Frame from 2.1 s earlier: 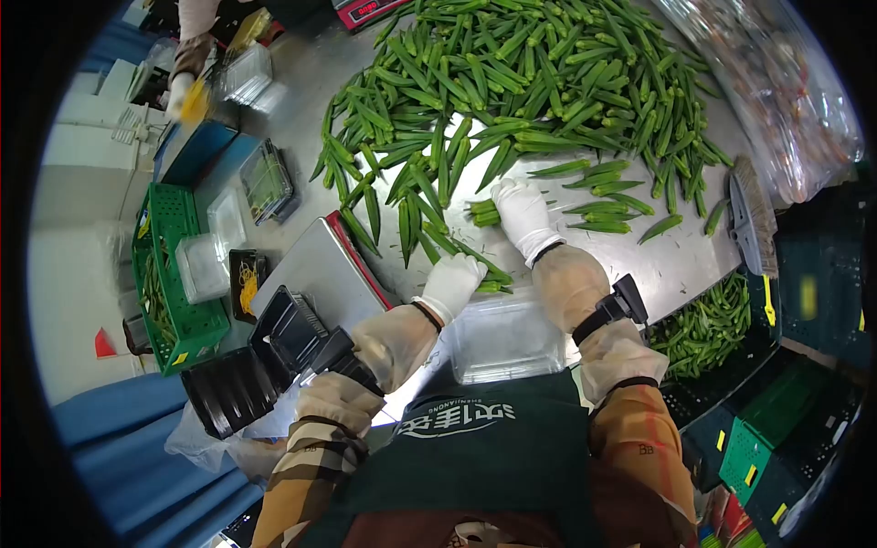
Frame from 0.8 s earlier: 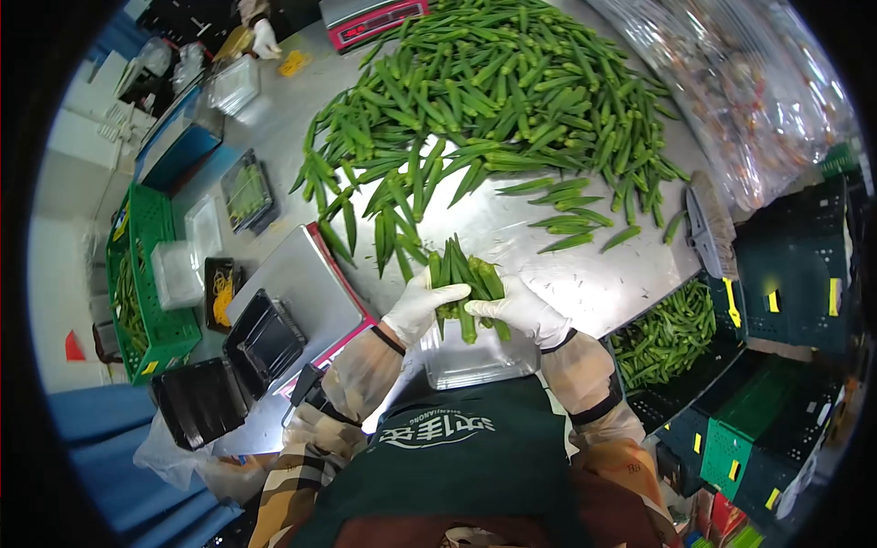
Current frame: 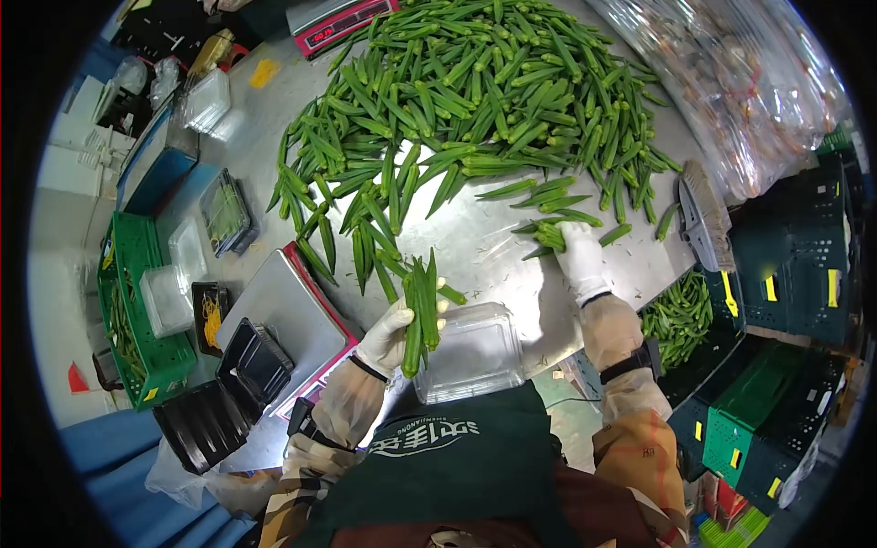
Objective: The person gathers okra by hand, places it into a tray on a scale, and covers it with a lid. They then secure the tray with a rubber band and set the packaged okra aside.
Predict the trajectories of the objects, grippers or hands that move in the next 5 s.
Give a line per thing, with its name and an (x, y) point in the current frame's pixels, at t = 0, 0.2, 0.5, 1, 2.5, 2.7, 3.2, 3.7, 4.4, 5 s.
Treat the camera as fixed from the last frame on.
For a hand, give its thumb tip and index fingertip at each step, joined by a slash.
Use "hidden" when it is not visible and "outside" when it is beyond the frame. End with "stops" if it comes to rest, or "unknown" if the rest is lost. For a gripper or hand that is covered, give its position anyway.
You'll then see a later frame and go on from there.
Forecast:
bunch of okra: (419, 312) (428, 313) (384, 318) (382, 328) (248, 370) stops
small handful of okra: (551, 237) (532, 238) (662, 279) hidden hidden hidden hidden hidden hidden hidden
okra pod: hidden hidden hidden hidden hidden hidden hidden (421, 251) (258, 333) (253, 347)
left hand: (408, 313)/(438, 284) (422, 317)/(448, 288) (369, 325)/(399, 291) (367, 339)/(390, 305) (220, 434)/(226, 421) (215, 452)/(214, 442) (228, 392)/(218, 381) (221, 393)/(216, 379) (220, 404)/(215, 391) (213, 413)/(210, 402)
right hand: (558, 245)/(556, 228) (546, 239)/(539, 226) (657, 293)/(665, 277) (550, 249)/(544, 231) (226, 356)/(222, 346) (359, 263)/(355, 252) (490, 287)/(491, 273) (417, 280)/(418, 263) (265, 368)/(240, 352) (447, 386)/(449, 370)

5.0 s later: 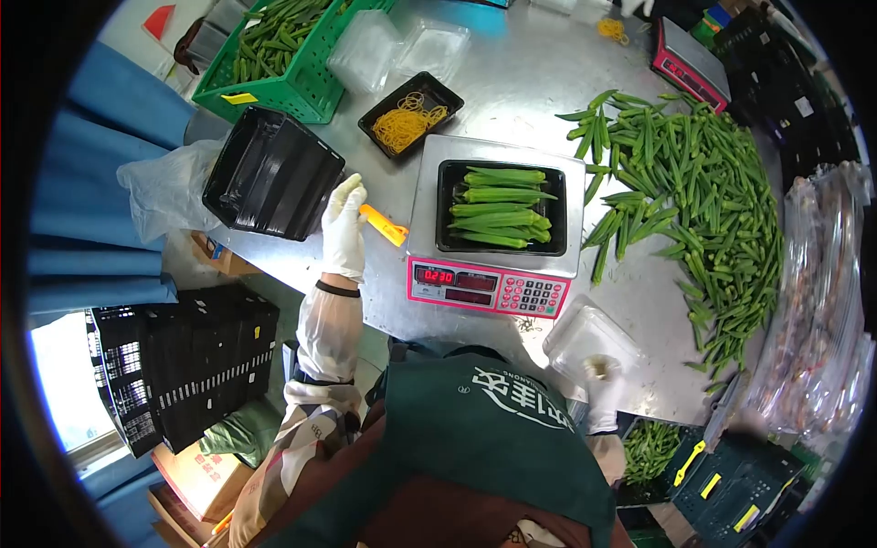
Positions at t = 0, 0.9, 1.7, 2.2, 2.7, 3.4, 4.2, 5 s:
black plastic tray: (502, 208) (502, 208) (502, 208) (502, 208) (502, 208) (502, 208) (502, 217) (479, 231)
bunch of okra: (499, 211) (499, 211) (499, 211) (499, 211) (499, 211) (499, 211) (502, 212) (475, 223)
okra pod: hidden (498, 191) (496, 189) (389, 168) (364, 260) stops
clear plastic lid: (593, 345) (594, 346) (646, 339) (620, 345) (546, 307) (512, 219) (503, 213) (478, 228)
left hand: (356, 190)/(357, 176) (463, 214)/(466, 199) (463, 214)/(470, 202) (370, 202)/(368, 183) (373, 256)/(359, 236) (432, 187)/(438, 165) (446, 200)/(430, 167) (433, 253)/(446, 233)
right hand: (581, 369)/(591, 359) (583, 378)/(587, 376) (678, 363)/(677, 362) (666, 358)/(656, 361) (602, 310)/(598, 311) (585, 215)/(588, 193) (560, 186)/(569, 169) (505, 175)/(519, 182)

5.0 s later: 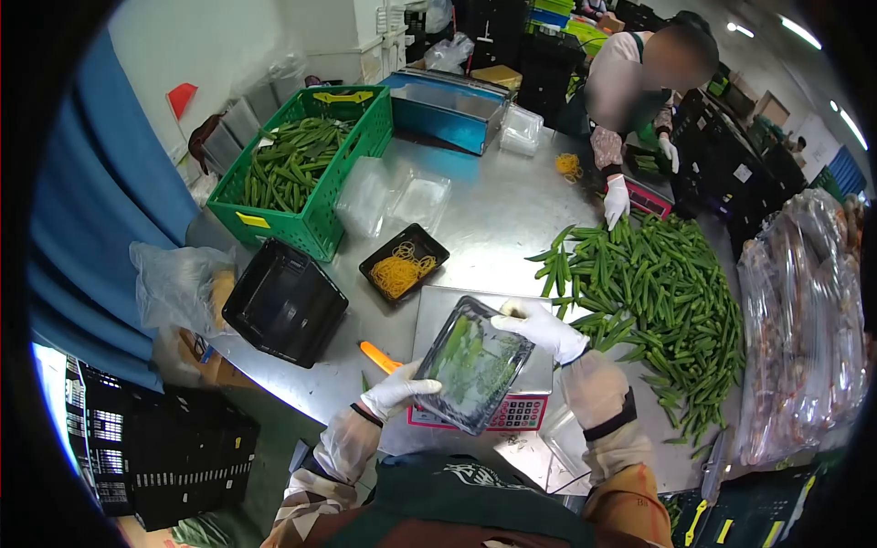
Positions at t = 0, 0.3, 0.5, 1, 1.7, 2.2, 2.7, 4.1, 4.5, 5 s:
black plastic tray: (473, 366) (417, 344) (384, 328) (423, 308) (474, 369) (506, 371) (506, 382) (540, 437) (533, 439) (515, 304)
bunch of okra: (471, 360) (415, 342) (382, 326) (421, 308) (471, 364) (502, 368) (502, 376) (538, 433) (532, 434) (513, 307)
clear plastic lid: (473, 363) (417, 350) (383, 337) (420, 314) (467, 360) (497, 360) (498, 373) (536, 432) (530, 436) (514, 302)
yellow rubber band: hidden hidden (494, 275) (482, 276) hidden hidden hidden (650, 401) (644, 453) hidden
left hand: (439, 384)/(446, 368) (395, 367)/(402, 347) (365, 354)/(380, 334) (400, 332)/(415, 319) (448, 402)/(471, 383) (483, 407)/(500, 386) (487, 418)/(498, 394) (530, 457)/(535, 435) (535, 451)/(538, 419) (516, 316)/(515, 314)
right hand: (493, 322)/(503, 326) (495, 268)/(501, 269) (491, 270)/(497, 269) (479, 280)/(477, 279) (501, 399)/(497, 392) (545, 410)/(539, 403) (539, 429)/(537, 427) (677, 390)/(638, 375) (648, 471)/(634, 453) (641, 417)/(638, 405)

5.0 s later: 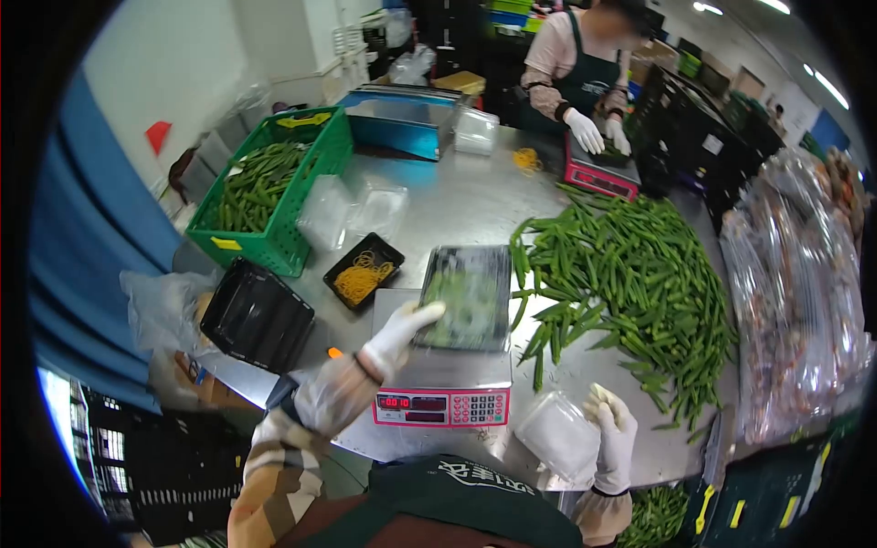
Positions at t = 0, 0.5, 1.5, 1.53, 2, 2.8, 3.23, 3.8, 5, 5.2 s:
black plastic tray: (465, 299) (468, 203) stops
bunch of okra: (462, 301) (469, 200) stops
clear plastic lid: (465, 297) (468, 200) stops
black plastic tray: hidden (255, 312) (256, 254) (283, 259) (433, 344) (432, 334) stops
bunch of okra: hidden hidden hidden hidden hidden hidden hidden hidden (591, 376) (606, 366)
left hand: (443, 305)/(449, 305) (439, 241)/(427, 231) (265, 304)/(259, 297) (293, 315)/(287, 308) (474, 332)/(480, 308) (600, 376)/(622, 351) (590, 363)/(613, 342) (584, 373)/(614, 367) (582, 380)/(590, 371) (609, 379)/(604, 372)
right hand: (598, 403)/(596, 391) (560, 397)/(555, 392) (566, 443)/(568, 434) (567, 443)/(570, 435) (580, 438)/(576, 430) (635, 373)/(647, 352) (630, 423)/(645, 402) (649, 447)/(671, 437) (648, 461)/(658, 452) (644, 457)/(656, 445)

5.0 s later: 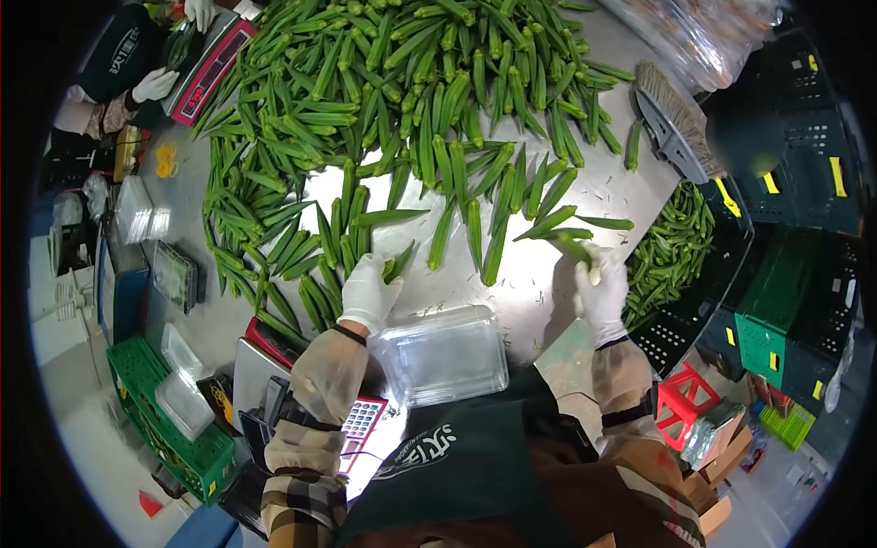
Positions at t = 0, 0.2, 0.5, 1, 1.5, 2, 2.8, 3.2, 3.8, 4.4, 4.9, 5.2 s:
bunch of okra: (397, 263) (385, 252) (435, 235) (471, 222) (431, 236) (467, 157) (410, 241) (388, 317) (264, 437) (278, 450) stops
bunch of okra: (574, 248) (559, 257) (559, 252) (604, 222) (597, 241) (515, 166) (519, 246) (438, 305) (281, 424) (289, 450) stops
clear plastic lid: hidden hidden hidden hidden hidden hidden hidden hidden hidden hidden (406, 397) (433, 352)
left hand: (392, 281)/(389, 262) (405, 263)/(397, 253) (443, 248)/(427, 237) (497, 242)/(465, 223) (445, 259)/(431, 241) (482, 170)/(454, 147) (429, 257)/(435, 237) (342, 324)/(377, 309) (215, 477)/(232, 444) (224, 502)/(222, 484) (289, 488)/(290, 480) (295, 476)/(295, 474)
right hand: (587, 266)/(588, 246) (573, 271)/(575, 246) (564, 261)/(566, 238) (604, 235)/(610, 212) (592, 248)/(596, 237) (511, 185)/(557, 152) (519, 267)/(502, 238) (436, 308)/(415, 306) (260, 455)/(252, 436) (330, 418)/(326, 398) (403, 409)/(404, 396) (474, 385)/(473, 378)

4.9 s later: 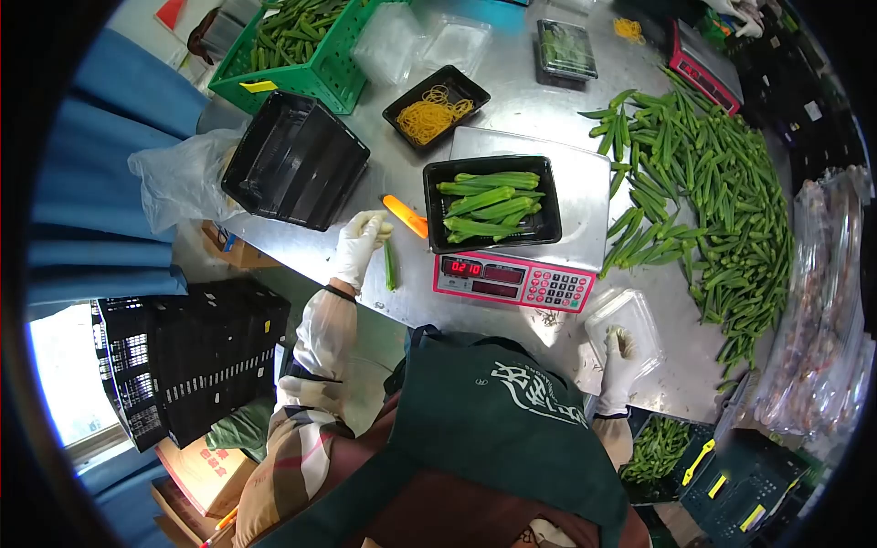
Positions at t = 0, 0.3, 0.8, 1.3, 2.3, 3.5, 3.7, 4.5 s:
okra pod: (389, 263) (388, 261) (414, 173) (513, 180) hidden hidden hidden hidden
black plastic tray: (492, 203) (492, 203) (492, 203) (492, 203) (492, 203) (516, 214) (518, 215) (524, 214)
bunch of okra: (489, 205) (489, 205) (489, 205) (489, 205) (489, 205) (514, 215) stops
clear plastic lid: (623, 333) (623, 333) (621, 331) (618, 342) (659, 300) (517, 215) (519, 215) (523, 210)
left hand: (377, 217)/(385, 215) (384, 220)/(383, 217) (414, 197)/(409, 167) (507, 188)/(524, 174) (496, 216)/(504, 189) (466, 184)/(463, 156) (468, 186)/(463, 157) (451, 250)/(457, 240)
right hand: (610, 334)/(611, 330) (606, 373)/(610, 370) (607, 369)/(607, 365) (594, 370)/(595, 371) (668, 348)/(668, 343) (572, 177)/(567, 171) (570, 178)/(568, 173) (593, 230)/(591, 224)

